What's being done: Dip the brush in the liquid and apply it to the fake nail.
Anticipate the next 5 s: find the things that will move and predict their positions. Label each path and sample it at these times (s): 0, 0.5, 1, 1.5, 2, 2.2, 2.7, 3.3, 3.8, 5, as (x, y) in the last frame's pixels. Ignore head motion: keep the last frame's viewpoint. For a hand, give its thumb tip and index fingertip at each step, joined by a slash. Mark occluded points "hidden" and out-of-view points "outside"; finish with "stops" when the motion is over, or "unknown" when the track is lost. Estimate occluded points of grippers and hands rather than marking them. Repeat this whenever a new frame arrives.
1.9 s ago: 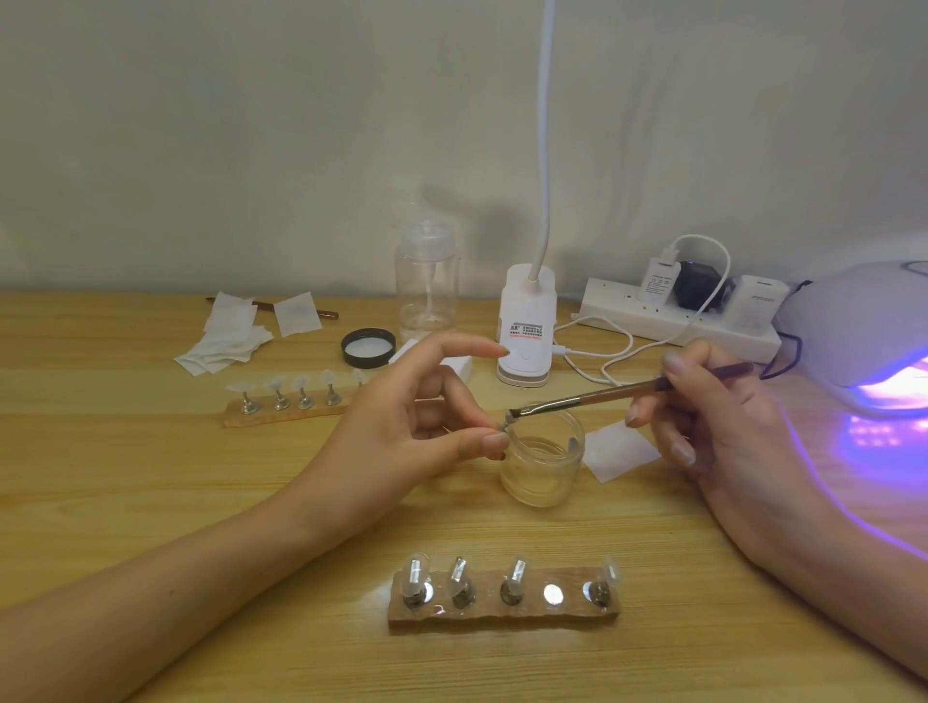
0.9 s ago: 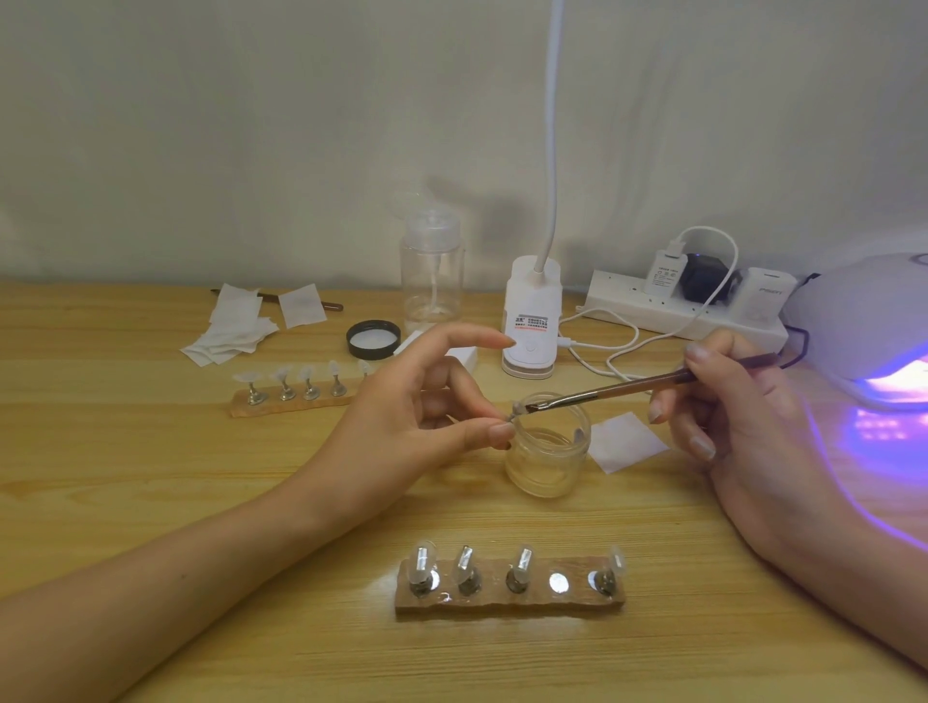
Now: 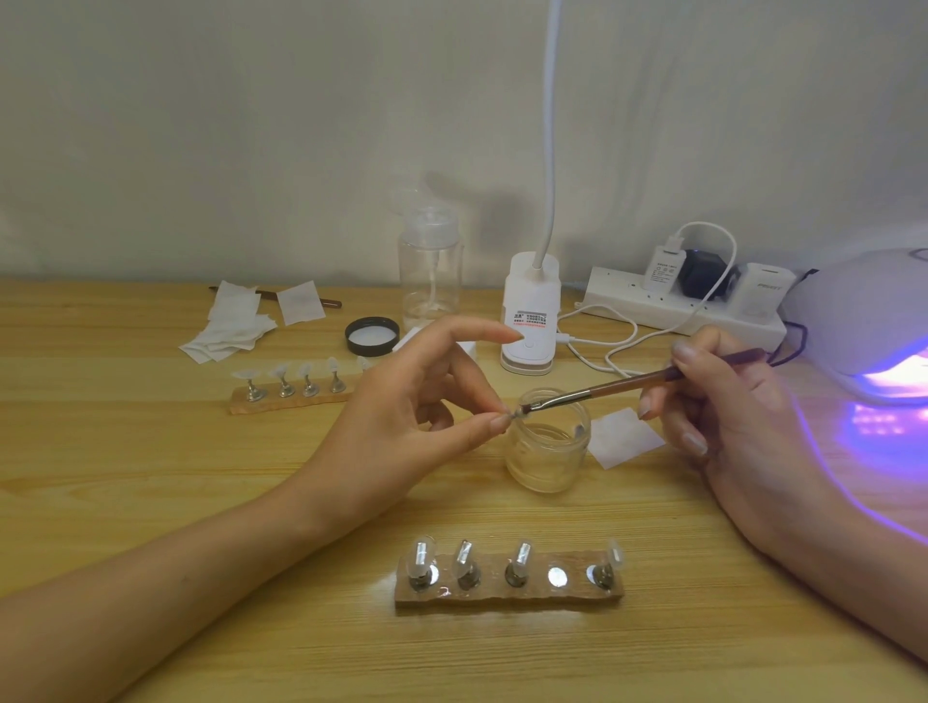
left hand: (506, 413)/(513, 335) (509, 407)/(520, 326) (507, 408)/(521, 329) (509, 407)/(523, 330) (512, 413)/(515, 326) (522, 415)/(515, 325) (527, 422)/(517, 330) (523, 420)/(515, 330) (521, 419)/(513, 331) (510, 408)/(517, 333)
right hand: (678, 335)/(696, 372) (677, 333)/(696, 373) (688, 333)/(713, 367) (673, 334)/(703, 370) (696, 334)/(718, 365) (685, 338)/(706, 374) (687, 338)/(713, 376) (681, 340)/(706, 377) (679, 343)/(705, 372) (690, 336)/(713, 370)

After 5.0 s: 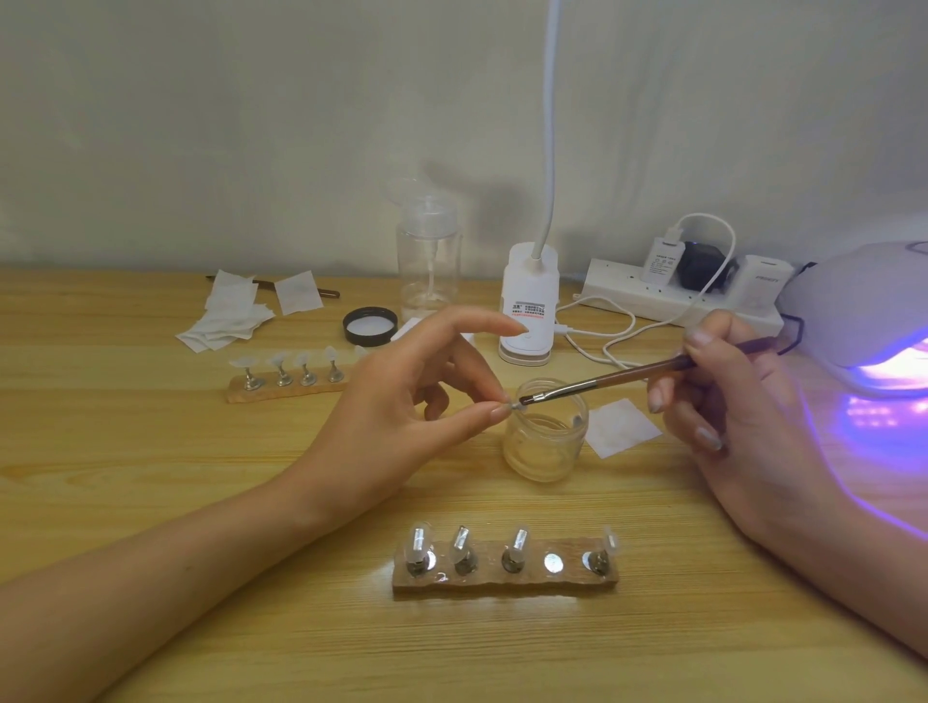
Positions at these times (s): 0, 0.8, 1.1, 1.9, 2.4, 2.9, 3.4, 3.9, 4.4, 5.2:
brown-handled nail brush: (647, 371) (642, 370) (646, 367) (649, 372) (650, 388) (639, 375) (643, 360) (639, 382) (624, 360) (642, 347)
left hand: (508, 397)/(515, 322) (507, 401)/(517, 327) (508, 402)/(515, 329) (510, 405)/(507, 305) (508, 396)/(494, 292) (506, 403)/(502, 304) (506, 404)/(502, 305) (508, 406)/(503, 309) (506, 404)/(505, 312) (509, 403)/(506, 319)
right hand: (688, 326)/(711, 360) (683, 328)/(697, 356) (685, 329)/(696, 357) (686, 324)/(697, 355) (680, 341)/(673, 371) (661, 321)/(664, 362) (679, 307)/(679, 348) (665, 346)/(657, 354) (625, 323)/(628, 342) (665, 302)/(652, 315)

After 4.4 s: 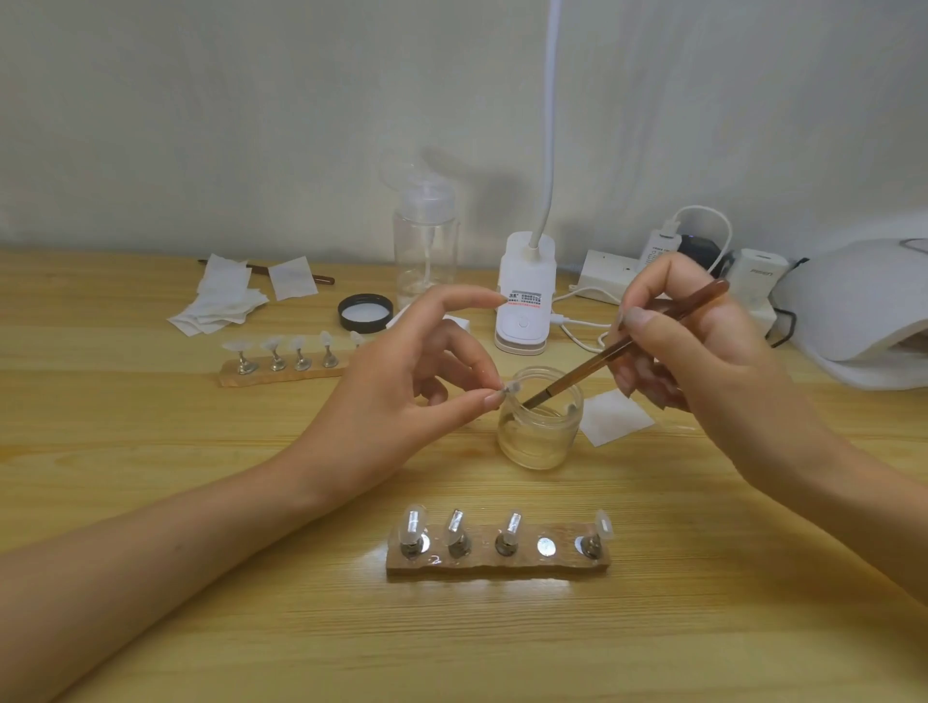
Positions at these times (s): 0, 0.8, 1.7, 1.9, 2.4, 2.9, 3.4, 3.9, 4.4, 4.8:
brown-handled nail brush: (621, 348) (638, 335) (627, 349) stops
right hand: (622, 311)/(624, 330) (662, 291)/(649, 303) (666, 310)/(673, 333) (659, 312)/(671, 338) (677, 307)/(683, 330) (670, 311)/(679, 337) (673, 308)/(679, 339) (671, 307)/(682, 336) (668, 310)/(674, 341) (678, 308)/(681, 337)

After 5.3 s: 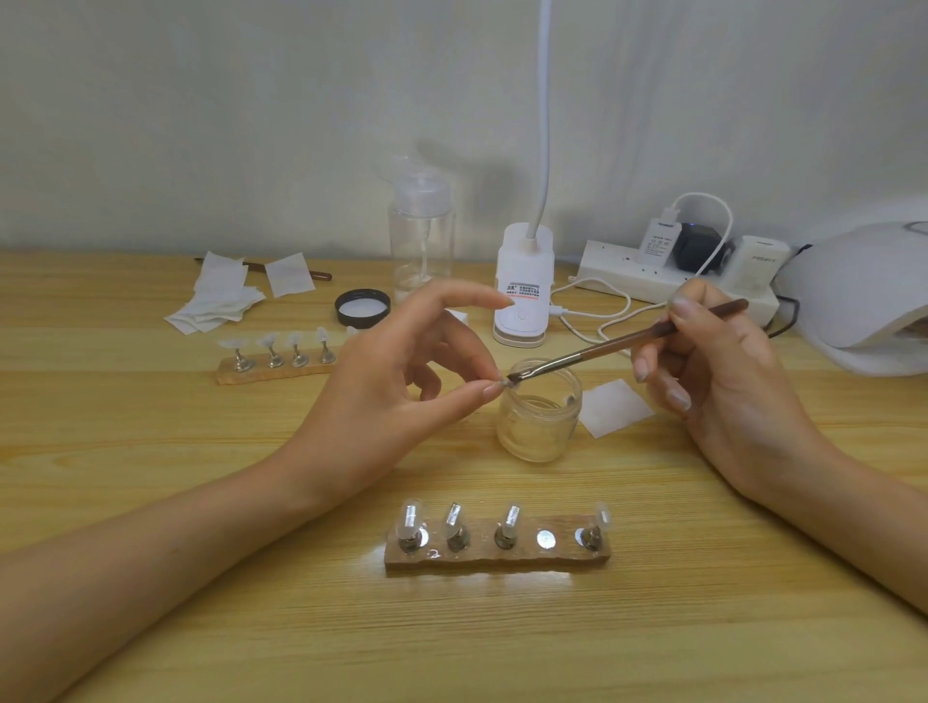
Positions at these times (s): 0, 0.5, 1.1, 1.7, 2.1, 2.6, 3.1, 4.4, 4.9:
left hand: (501, 375)/(504, 299) (501, 378)/(504, 300) (502, 379)/(502, 300) (508, 391)/(503, 304) (506, 396)/(503, 310) stops

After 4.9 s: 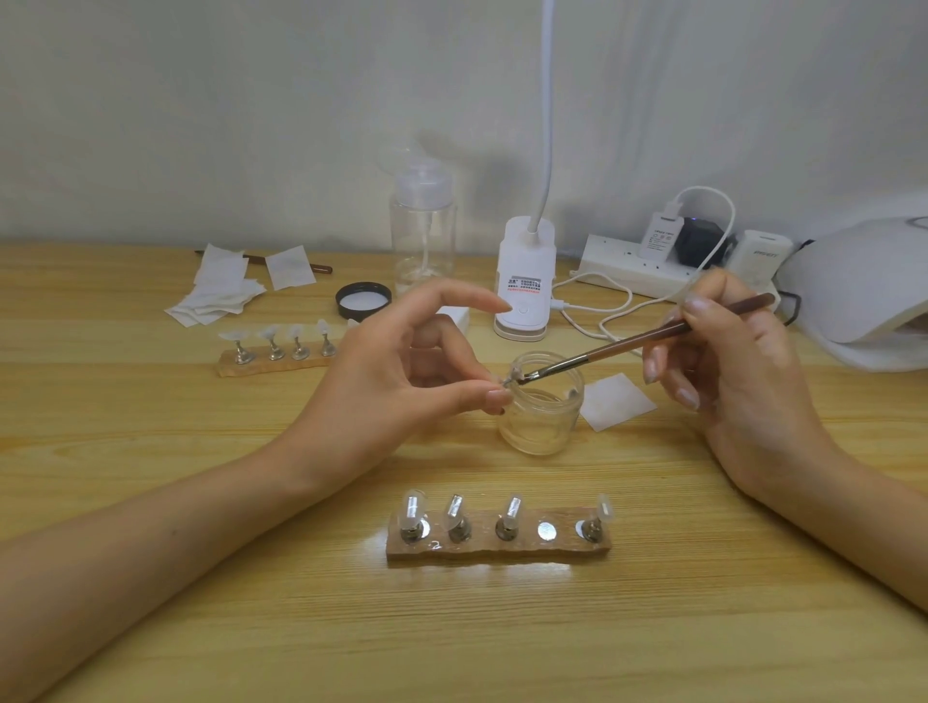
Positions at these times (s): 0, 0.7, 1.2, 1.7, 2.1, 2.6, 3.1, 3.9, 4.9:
brown-handled nail brush: (644, 339) (717, 337) (745, 329) (657, 332) (637, 338) (640, 336) (646, 335) (658, 332) (645, 338)
right hand: (687, 295)/(691, 322) (754, 307)/(759, 298) (796, 300)/(797, 289) (709, 270)/(696, 310) (684, 286)/(676, 322) (691, 282)/(687, 318) (699, 280)/(692, 317) (706, 278)/(704, 315) (691, 286)/(685, 324)

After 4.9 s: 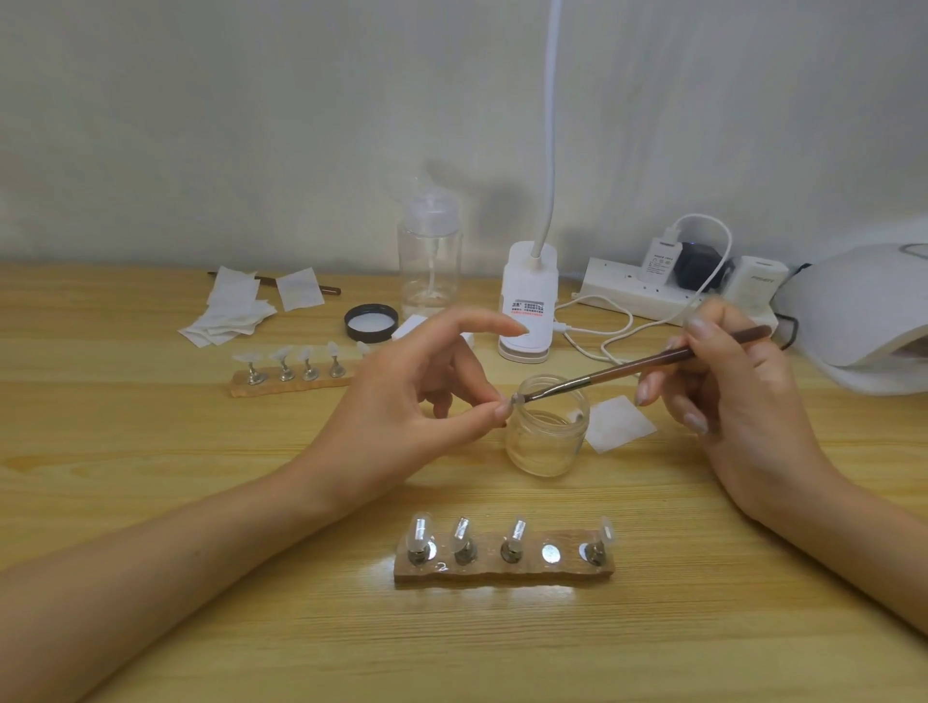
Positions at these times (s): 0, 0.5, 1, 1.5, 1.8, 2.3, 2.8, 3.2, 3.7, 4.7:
brown-handled nail brush: (645, 364) (664, 355) (665, 358) (663, 359) (662, 358) (667, 350) (658, 363) (621, 374) (664, 363) (641, 368)
clear fake nail on metal stand: (515, 401) (477, 331) (644, 589) (571, 548) (558, 536) stops
clear fake nail on metal stand: (599, 545) (599, 545) (599, 545) (599, 545) (599, 545) (610, 553) (517, 359) (508, 375) (514, 384) (518, 400)
left hand: (511, 401)/(519, 325) (480, 339)/(454, 248) (632, 571)/(761, 410) (559, 531)/(655, 396) (586, 538)/(651, 385) (594, 563)/(685, 451) (539, 366)/(524, 230) (514, 376)/(493, 264) (508, 387)/(494, 297) (508, 395)/(512, 314)
right hand: (689, 315)/(684, 351) (711, 309)/(706, 342) (711, 307)/(706, 339) (704, 308)/(703, 341) (706, 308)/(703, 339) (709, 307)/(703, 338) (694, 308)/(691, 347) (645, 320)/(630, 359) (702, 316)/(703, 348) (689, 318)/(679, 352)

